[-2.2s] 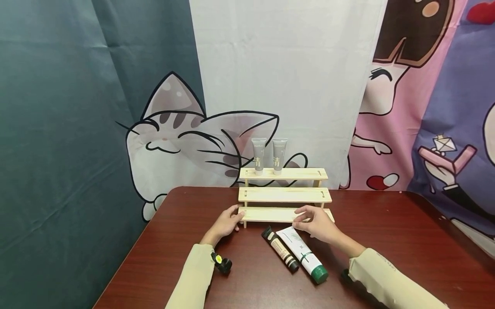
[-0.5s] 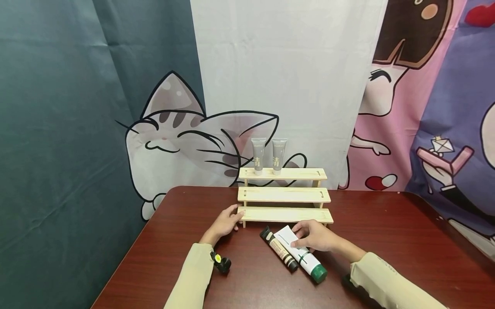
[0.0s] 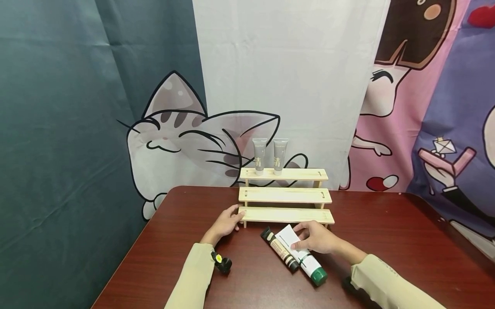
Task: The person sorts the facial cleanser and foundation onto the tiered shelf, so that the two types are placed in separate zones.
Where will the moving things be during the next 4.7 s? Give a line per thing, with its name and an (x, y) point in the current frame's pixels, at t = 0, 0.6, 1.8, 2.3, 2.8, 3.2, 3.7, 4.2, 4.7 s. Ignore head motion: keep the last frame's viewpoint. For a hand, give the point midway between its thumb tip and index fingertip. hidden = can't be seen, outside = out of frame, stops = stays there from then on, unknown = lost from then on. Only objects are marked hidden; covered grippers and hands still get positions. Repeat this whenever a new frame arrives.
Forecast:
white cleanser tube with green cap: (302, 255) (305, 256) (304, 247) (305, 240) (304, 229) (305, 222) (303, 210) (303, 203) (305, 195)
right hand: (292, 242) (291, 243) (295, 229) (297, 222) (301, 213) (303, 206) (305, 195) (307, 190) (309, 182)

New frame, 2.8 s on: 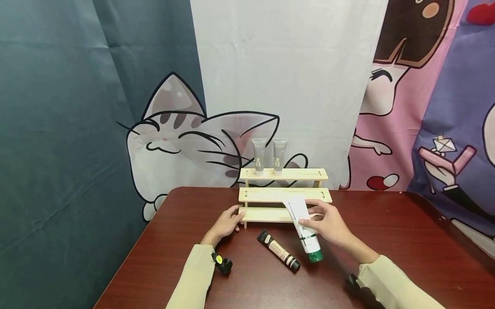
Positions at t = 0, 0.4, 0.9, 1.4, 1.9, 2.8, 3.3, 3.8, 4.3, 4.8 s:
white cleanser tube with green cap: (305, 229) (306, 222) (303, 210) (303, 203) (305, 195) (304, 185) (305, 180) (305, 170) (306, 161) (306, 157)
right hand: (301, 213) (303, 206) (305, 195) (307, 190) (309, 182) (309, 174) (310, 168) (310, 159) (313, 150) (312, 147)

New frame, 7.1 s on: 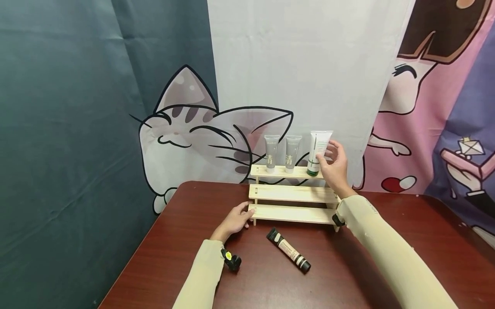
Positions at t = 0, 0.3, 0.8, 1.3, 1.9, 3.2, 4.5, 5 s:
right hand: (323, 147) (323, 147) (323, 146) (325, 149) (326, 157) (316, 179) (304, 207) (293, 229)

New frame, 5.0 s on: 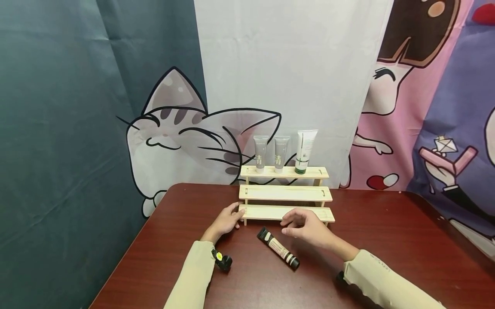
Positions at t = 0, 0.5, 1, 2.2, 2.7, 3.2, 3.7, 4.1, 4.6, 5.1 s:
black and beige foundation tube: (278, 248) (278, 248) (278, 248) (278, 243) (279, 231) (278, 219) (276, 202) (274, 193) (274, 182) (271, 177)
right hand: (282, 227) (278, 243) (277, 244) (278, 242) (280, 231) (278, 219) (278, 202) (276, 192) (276, 182) (273, 177)

